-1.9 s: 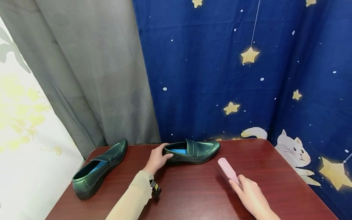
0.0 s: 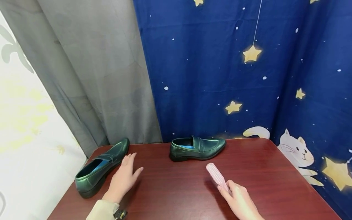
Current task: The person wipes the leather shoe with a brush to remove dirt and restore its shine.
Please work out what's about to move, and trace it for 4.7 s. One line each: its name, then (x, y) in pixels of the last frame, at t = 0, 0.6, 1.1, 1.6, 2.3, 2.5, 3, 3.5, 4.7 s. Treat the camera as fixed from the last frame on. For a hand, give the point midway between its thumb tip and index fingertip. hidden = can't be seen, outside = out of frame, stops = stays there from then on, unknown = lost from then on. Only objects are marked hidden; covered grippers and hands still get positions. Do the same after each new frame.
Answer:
dark green leather loafer: (103, 167) (103, 167) (104, 165) (106, 171) (120, 178) (125, 179) (146, 183) (160, 181) (188, 167)
pink shoe brush: (217, 176) (212, 178) (211, 179) (209, 180) (205, 181) (204, 181) (204, 181) (205, 179) (209, 168)
left hand: (134, 161) (100, 169) (86, 175) (79, 182) (85, 185) (90, 183) (111, 179) (129, 172) (160, 157)
right hand: (219, 190) (214, 192) (212, 193) (211, 194) (207, 196) (206, 196) (204, 195) (207, 194) (210, 184)

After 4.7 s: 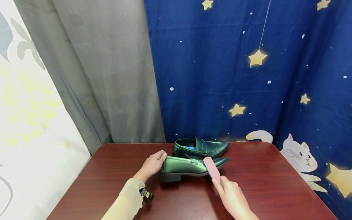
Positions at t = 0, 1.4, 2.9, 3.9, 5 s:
dark green leather loafer: (191, 167) (199, 164) stops
pink shoe brush: (212, 169) (197, 165) (173, 165) (178, 166) (191, 166)
left hand: (163, 157) (172, 165) stops
right hand: (213, 185) (198, 179) (174, 178) (180, 179) (193, 180)

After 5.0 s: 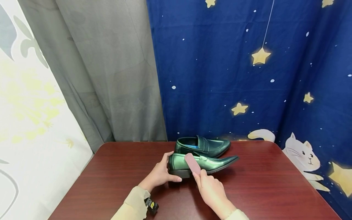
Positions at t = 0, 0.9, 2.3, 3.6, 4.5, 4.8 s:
pink shoe brush: (194, 165) (202, 166) (226, 166) (238, 163) stops
right hand: (195, 178) (204, 180) (228, 181) (240, 177) (239, 177) (237, 179)

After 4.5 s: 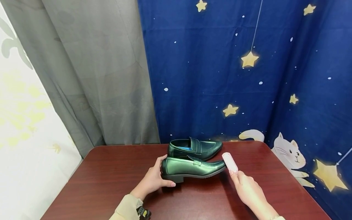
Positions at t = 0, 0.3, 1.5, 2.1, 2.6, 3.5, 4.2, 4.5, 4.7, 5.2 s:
pink shoe brush: (230, 164) (229, 165) (218, 168) (208, 169) (206, 168) (192, 169) (177, 172) (172, 172) (171, 172) (169, 171)
right hand: (231, 177) (229, 179) (219, 183) (209, 184) (206, 184) (193, 184) (179, 186) (175, 185) stops

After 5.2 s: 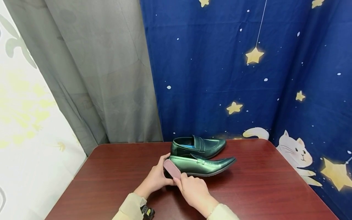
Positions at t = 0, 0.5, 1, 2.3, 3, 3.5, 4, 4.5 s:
pink shoe brush: (173, 170) (177, 172) (181, 172) (200, 171) (211, 168) (219, 167) (223, 165) (220, 165)
right hand: (177, 182) (182, 184) (186, 183) (206, 183) (216, 183) (221, 183) (225, 180) (219, 179)

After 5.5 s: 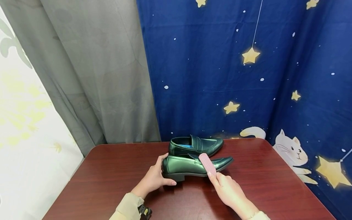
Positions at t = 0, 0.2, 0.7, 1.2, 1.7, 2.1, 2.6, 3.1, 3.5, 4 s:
dark green leather loafer: (194, 167) (194, 167) (194, 166) (194, 166) (194, 165) (194, 165) (194, 166) (195, 169) (196, 173) (197, 176)
pink shoe brush: (208, 165) (207, 165) (204, 168) (203, 171) (205, 174) (208, 170) (221, 164) (229, 165) (233, 167) (235, 169)
right hand: (208, 179) (206, 180) (209, 181) (209, 184) (211, 186) (213, 184) (221, 178) (230, 177) (235, 181) (238, 183)

